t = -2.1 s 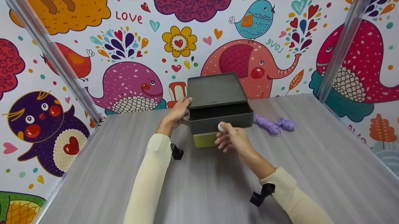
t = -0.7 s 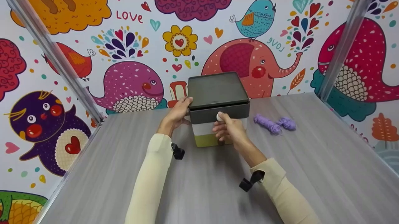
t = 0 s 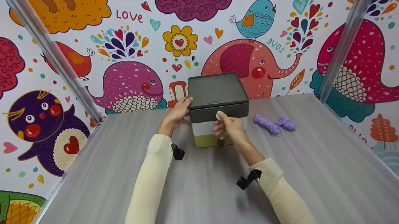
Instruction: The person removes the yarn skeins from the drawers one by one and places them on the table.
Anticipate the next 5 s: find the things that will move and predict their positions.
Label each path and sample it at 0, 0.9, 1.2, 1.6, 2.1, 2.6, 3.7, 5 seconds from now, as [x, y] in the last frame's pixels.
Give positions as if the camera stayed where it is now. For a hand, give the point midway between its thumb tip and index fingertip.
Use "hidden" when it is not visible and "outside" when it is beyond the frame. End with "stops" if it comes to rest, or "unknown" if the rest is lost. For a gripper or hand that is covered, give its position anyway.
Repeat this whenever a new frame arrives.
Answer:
right hand: [216, 121] [216, 121] [216, 126] [220, 137] [218, 135] [217, 132] [216, 135] [218, 140]

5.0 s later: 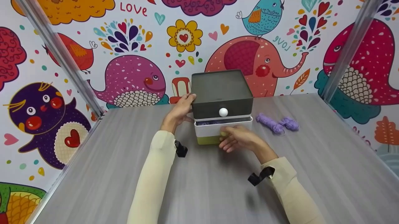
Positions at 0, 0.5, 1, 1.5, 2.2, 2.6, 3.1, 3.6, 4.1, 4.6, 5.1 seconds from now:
white drawer with green knob: [223, 127] [224, 129] [224, 131] [225, 133] [226, 136] [227, 138] [227, 140] [227, 141] stops
right hand: [220, 138] [222, 143] [222, 147] [224, 152] [225, 159] [226, 163] [226, 168] [224, 172] [227, 175] [228, 179] [229, 180]

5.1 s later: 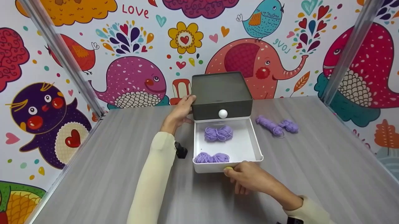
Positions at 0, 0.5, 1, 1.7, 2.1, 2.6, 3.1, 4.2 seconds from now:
purple yarn skein with loose end: [212, 158] [212, 158] [212, 158] [212, 158] [212, 158] [211, 159] [212, 158] [218, 149]
right hand: [228, 181] [229, 182] [226, 178] [213, 157] [210, 158] [211, 161] [210, 162] [217, 151]

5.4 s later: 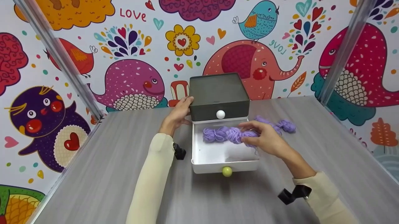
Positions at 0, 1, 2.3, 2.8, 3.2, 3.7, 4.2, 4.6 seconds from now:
purple yarn skein with loose end: [242, 136] [267, 127] [296, 123] [304, 120] [308, 120] [307, 124] [304, 123] [303, 124]
right hand: [240, 136] [265, 128] [299, 122] [305, 120] [308, 124] [313, 128] [311, 129] [313, 123]

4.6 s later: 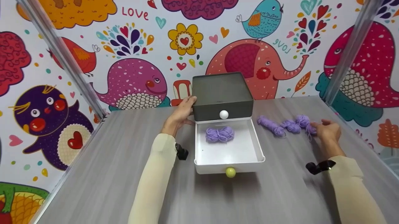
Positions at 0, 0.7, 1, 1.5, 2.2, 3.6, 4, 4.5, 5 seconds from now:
right hand: [318, 124] [293, 109] [276, 109] [252, 115] [231, 131] [222, 135] [221, 137] [224, 142] [230, 136]

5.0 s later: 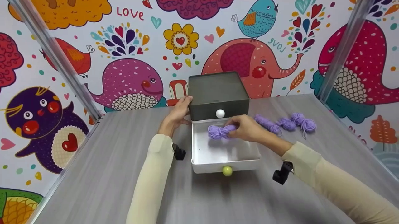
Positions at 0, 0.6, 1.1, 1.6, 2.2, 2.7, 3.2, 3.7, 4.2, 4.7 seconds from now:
purple yarn skein: [223, 131] [244, 122] [270, 117] [290, 108] [306, 105] [315, 110] [322, 118] [318, 121] stops
right hand: [227, 135] [250, 125] [275, 120] [294, 113] [312, 112] [324, 114] [330, 123] [329, 124] [318, 118] [298, 124]

